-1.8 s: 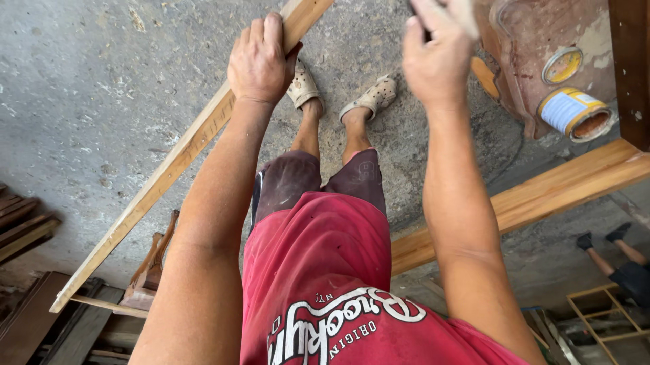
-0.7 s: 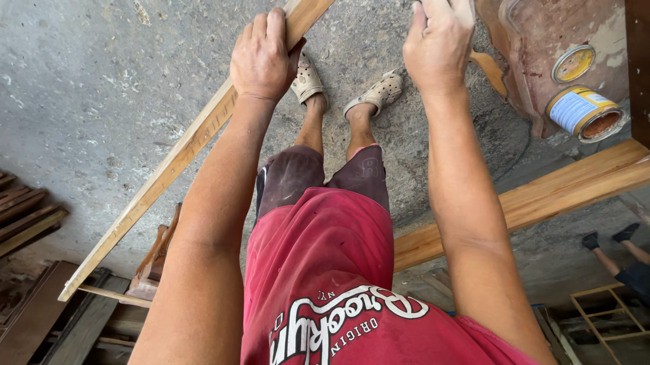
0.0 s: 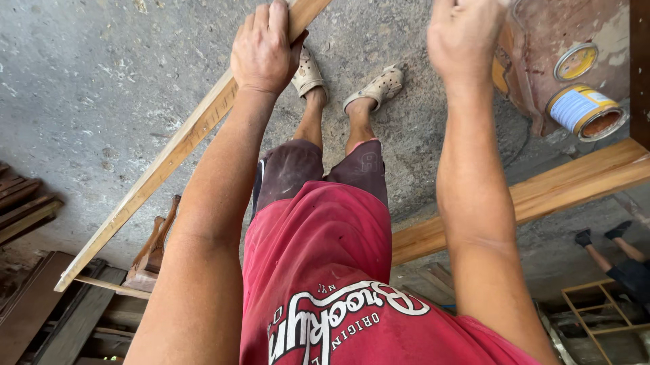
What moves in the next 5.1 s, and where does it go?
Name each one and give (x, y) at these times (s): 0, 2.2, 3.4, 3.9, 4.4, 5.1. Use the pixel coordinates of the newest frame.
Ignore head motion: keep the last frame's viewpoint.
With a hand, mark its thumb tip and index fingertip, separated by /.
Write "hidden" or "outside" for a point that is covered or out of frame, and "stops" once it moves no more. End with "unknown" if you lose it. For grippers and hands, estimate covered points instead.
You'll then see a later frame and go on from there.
black-handled putty knife: hidden hidden (611, 145) (575, 129) (578, 131) (580, 75)
left hand: (303, 33)/(280, 8) (302, 32)/(289, 1) (268, 34)/(250, 2) (262, 37)/(244, 3) (265, 37)/(246, 4) (287, 37)/(264, 8)
right hand: outside/(439, 2) outside (626, 167)/(625, 157) (576, 148)/(577, 141) (589, 145)/(584, 135) (593, 100)/(597, 85)

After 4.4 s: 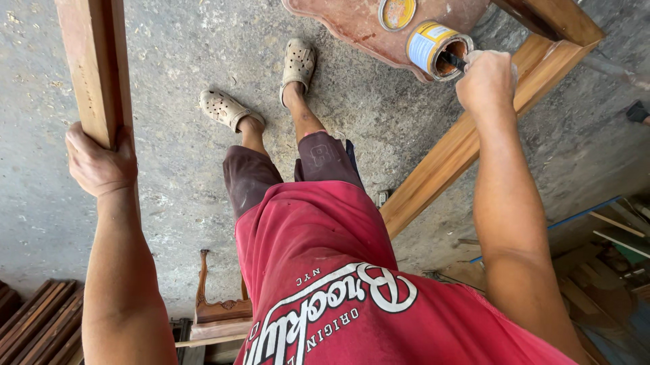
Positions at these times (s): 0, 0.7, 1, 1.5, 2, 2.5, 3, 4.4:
black-handled putty knife: (456, 62) (376, 37) (203, 5) outside (176, 3) (164, 3) (162, 14) outside
left hand: (125, 134)/(87, 125) (143, 124)/(103, 119) (148, 119)/(112, 117) stops
right hand: (472, 70)/(465, 62) (399, 54)/(395, 38) (231, 17)/(220, 9) (196, 8)/outside (193, 17)/outside (191, 19)/outside (190, 25)/(160, 3) (190, 11)/outside

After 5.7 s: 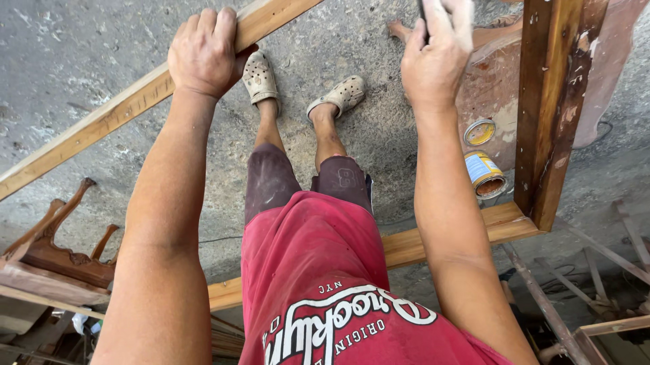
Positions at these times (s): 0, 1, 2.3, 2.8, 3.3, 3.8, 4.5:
black-handled putty knife: (421, 10) (384, 16) outside outside outside (437, 8) (470, 14)
right hand: (423, 26)/outside (402, 33)/(398, 4) (459, 11)/outside (464, 17)/outside (460, 16)/outside (439, 18)/outside (456, 7)/(456, 8)

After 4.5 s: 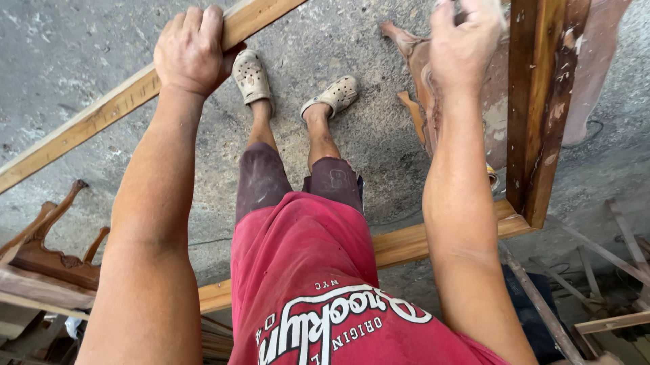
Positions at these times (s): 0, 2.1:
black-handled putty knife: (456, 10) (479, 184)
right hand: (442, 3)/(442, 4) (481, 198)/(483, 194)

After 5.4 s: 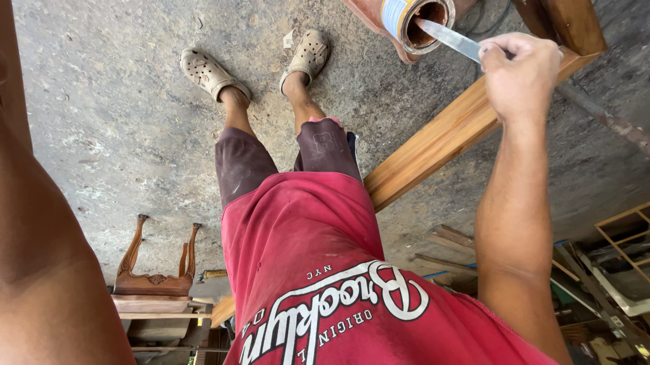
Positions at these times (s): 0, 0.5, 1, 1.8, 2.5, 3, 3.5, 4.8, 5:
black-handled putty knife: (462, 45) (419, 89) (235, 19) outside outside outside outside outside outside
right hand: (493, 47)/(481, 39) (434, 128)/(437, 112) (260, 49)/(255, 39) outside outside (87, 2)/outside (82, 15)/outside (89, 10)/outside (86, 10)/outside

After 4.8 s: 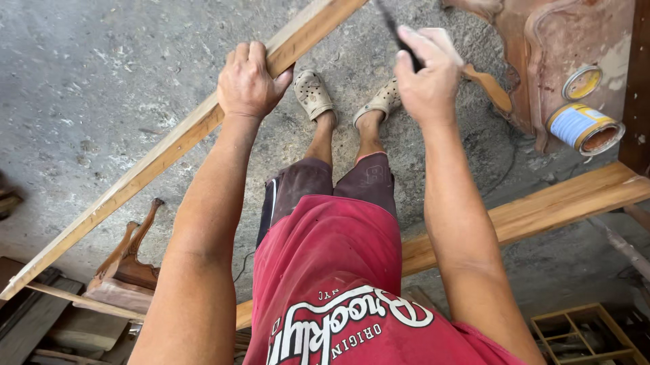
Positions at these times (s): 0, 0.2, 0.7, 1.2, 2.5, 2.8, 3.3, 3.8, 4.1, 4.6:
black-handled putty knife: (395, 30) (404, 25) (422, 29) (416, 26) (404, 28) (422, 28) (428, 27) (434, 25) (425, 30) (411, 29)
right hand: (411, 49)/(412, 26) (412, 49)/(412, 26) (417, 47)/(415, 25) (415, 45)/(417, 19) (410, 52)/(407, 23) (412, 45)/(409, 18) (422, 47)/(414, 23) (424, 39)/(424, 12) (422, 41)/(423, 27) (421, 45)/(416, 21)

